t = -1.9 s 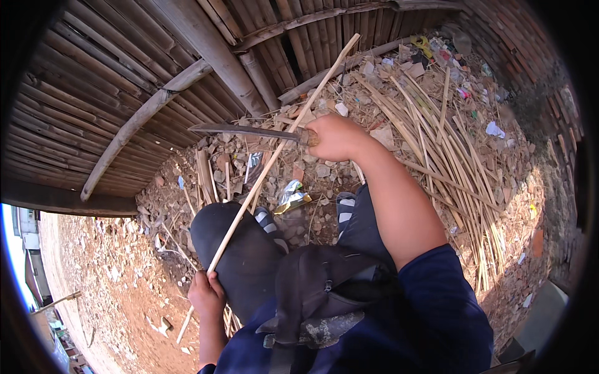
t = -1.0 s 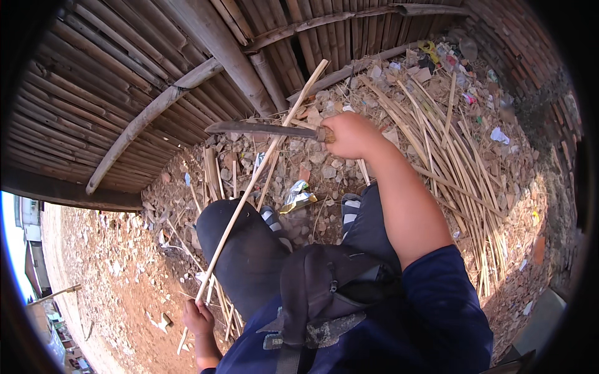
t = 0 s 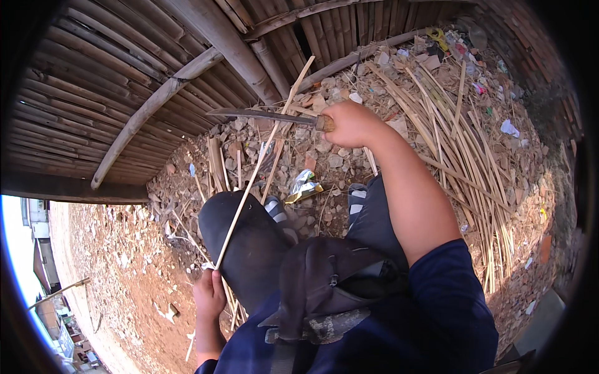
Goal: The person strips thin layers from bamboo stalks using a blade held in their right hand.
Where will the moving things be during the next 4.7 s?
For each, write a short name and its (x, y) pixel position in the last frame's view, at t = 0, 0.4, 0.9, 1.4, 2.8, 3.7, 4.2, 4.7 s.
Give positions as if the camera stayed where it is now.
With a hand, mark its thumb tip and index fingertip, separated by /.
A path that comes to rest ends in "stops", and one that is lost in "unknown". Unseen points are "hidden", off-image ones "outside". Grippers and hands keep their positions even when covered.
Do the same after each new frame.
machete with wooden handle: (276, 117) (286, 104) (277, 97) (271, 113) (260, 127) (248, 165) (250, 145) (264, 125)
long thin bamboo strip: (244, 197) (244, 209) (241, 206) (240, 206) (249, 206) (246, 209) (247, 204) (249, 203)
left hand: (216, 271)/(216, 278) (214, 269)/(214, 278) (210, 272)/(210, 282) (207, 271)/(209, 284) (220, 271)/(225, 287) stops
right hand: (326, 139)/(325, 124) (326, 135)/(326, 123) (325, 128)/(322, 114) (317, 138)/(317, 122) (299, 156)/(299, 144) (300, 165)/(297, 153) (300, 159)/(298, 138) (302, 154)/(300, 138)

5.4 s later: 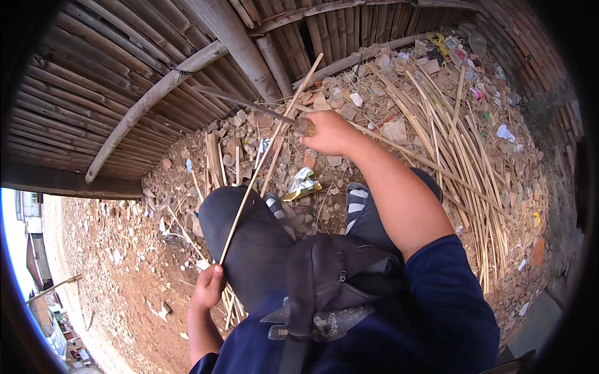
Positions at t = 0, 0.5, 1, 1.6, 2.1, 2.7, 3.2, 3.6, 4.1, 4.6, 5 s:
machete with wooden handle: (260, 109) (253, 138) (262, 140) (265, 135) (269, 114) (259, 131) (291, 98) (275, 117) (294, 95) (300, 79) (312, 52)
long thin bamboo strip: (250, 188) (249, 188) (240, 190) (244, 203) (241, 205) (243, 205) (238, 212) (237, 216) (233, 222) (235, 221) (183, 213)
left hand: (219, 265)/(222, 282) (217, 264)/(222, 281) (216, 271)/(225, 285) (216, 269)/(215, 281) (218, 268)/(215, 281) (217, 266)/(213, 281) (214, 270)/(212, 284) (213, 272)/(211, 286) (208, 276)/(205, 289) (209, 276)/(207, 289) (186, 273)/(190, 282)
right hand: (306, 140)/(305, 124) (303, 150)/(302, 132) (311, 153)/(310, 133) (307, 154)/(309, 134) (310, 141)/(313, 125) (306, 154)/(304, 138) (322, 135)/(322, 125) (313, 145)/(312, 129) (325, 130)/(329, 118) (327, 116)/(335, 105) (329, 101)/(343, 86)

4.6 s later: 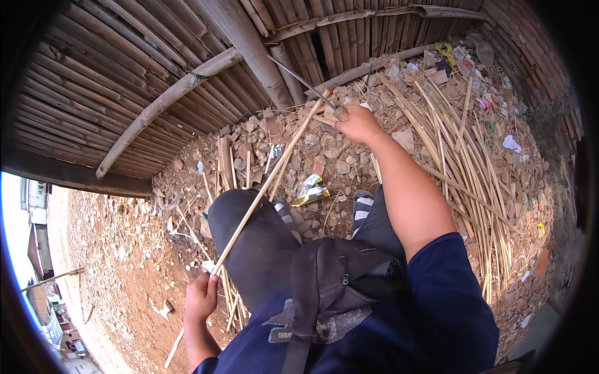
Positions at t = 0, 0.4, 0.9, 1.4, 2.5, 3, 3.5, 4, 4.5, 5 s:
machete with wooden handle: (311, 88) (323, 63) (323, 65) (453, 60) (436, 168) (457, 197) (442, 201) (449, 204) (449, 210) (447, 210)
long thin bamboo strip: (243, 223) (193, 213) hidden hidden hidden hidden hidden hidden hidden hidden
wide split bamboo piece: hidden hidden hidden hidden (483, 217) (483, 217) (484, 251) (493, 248) (491, 247) (477, 223)
left hand: (215, 274)/(211, 287) (193, 270)/(195, 280) (214, 282)/(202, 273) (219, 275)/(219, 274) (217, 281)/(221, 283) (222, 287)/(224, 287) (223, 283)/(225, 284) (225, 280)/(227, 282) (224, 282)/(226, 284) (221, 284)/(224, 285)
right hand: (336, 125)/(344, 114) (338, 110)/(352, 96) (337, 106)/(347, 97) (434, 94)/(439, 94) (440, 200)/(444, 192) (455, 227)/(456, 223) (436, 232)/(440, 229) (443, 232)/(448, 230) (442, 236)/(448, 235) (439, 239)/(447, 238)

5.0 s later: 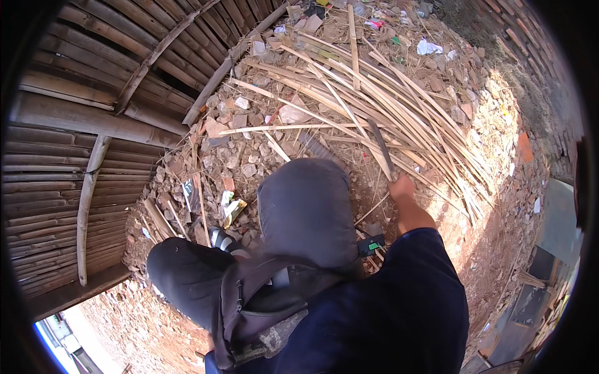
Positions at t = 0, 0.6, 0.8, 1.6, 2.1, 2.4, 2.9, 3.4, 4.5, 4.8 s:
machete with wooden handle: (384, 150) (397, 125) (388, 106) (207, 107) (191, 32) (185, 54) (206, 65) (183, 66) (158, 248) (159, 244)
wide split bamboo piece: (388, 173) (376, 234) (272, 287) (195, 164) (159, 148) (139, 168) (155, 185) (158, 191) (179, 250) (178, 252)
left hand: (215, 320)/(219, 320) (153, 302)/(154, 299) (129, 275)/(128, 267) (178, 142)/(195, 147) (96, 246)/(105, 226) (105, 283)/(107, 262) (132, 315)/(142, 293) (166, 254)/(162, 238) (192, 312)/(200, 322) (192, 309)/(201, 316)
right hand: (389, 183)/(398, 177) (403, 174)/(405, 164) (385, 152)/(390, 138) (244, 152)/(254, 116) (192, 108)/(207, 101) (164, 113)/(178, 111) (175, 120)/(185, 115) (160, 135)/(171, 131) (197, 226)/(188, 218) (200, 227)/(190, 220)

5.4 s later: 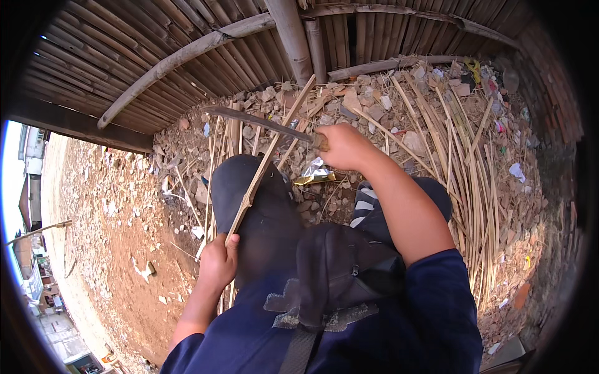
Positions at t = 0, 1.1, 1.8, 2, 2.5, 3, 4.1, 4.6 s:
machete with wooden handle: (271, 125) (304, 88) (303, 89) (271, 133) (292, 105) (307, 86) (283, 119) (258, 153)
right hand: (324, 157)/(321, 147) (338, 137)/(335, 124) (338, 136)/(338, 124) (330, 148)/(327, 133) (337, 141)/(333, 131) (340, 131)/(339, 119) (331, 149)/(327, 141) (321, 160)/(315, 146)

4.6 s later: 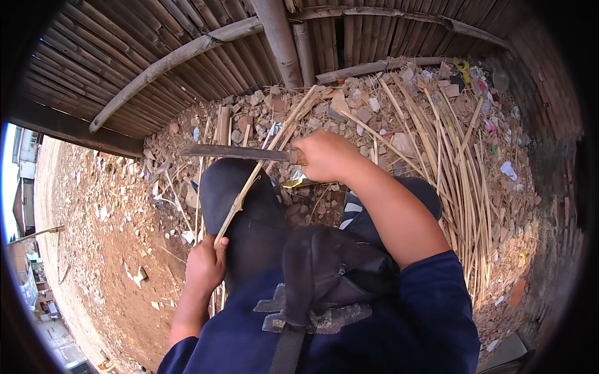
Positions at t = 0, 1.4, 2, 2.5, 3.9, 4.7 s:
machete with wooden handle: (248, 153) (289, 94) (322, 71) (286, 88) (264, 117) (239, 157)
right hand: (310, 161)/(305, 147) (332, 136)/(326, 126) (346, 117)/(345, 105) (323, 131)/(331, 112) (310, 145)/(305, 136) (302, 163)/(297, 156)

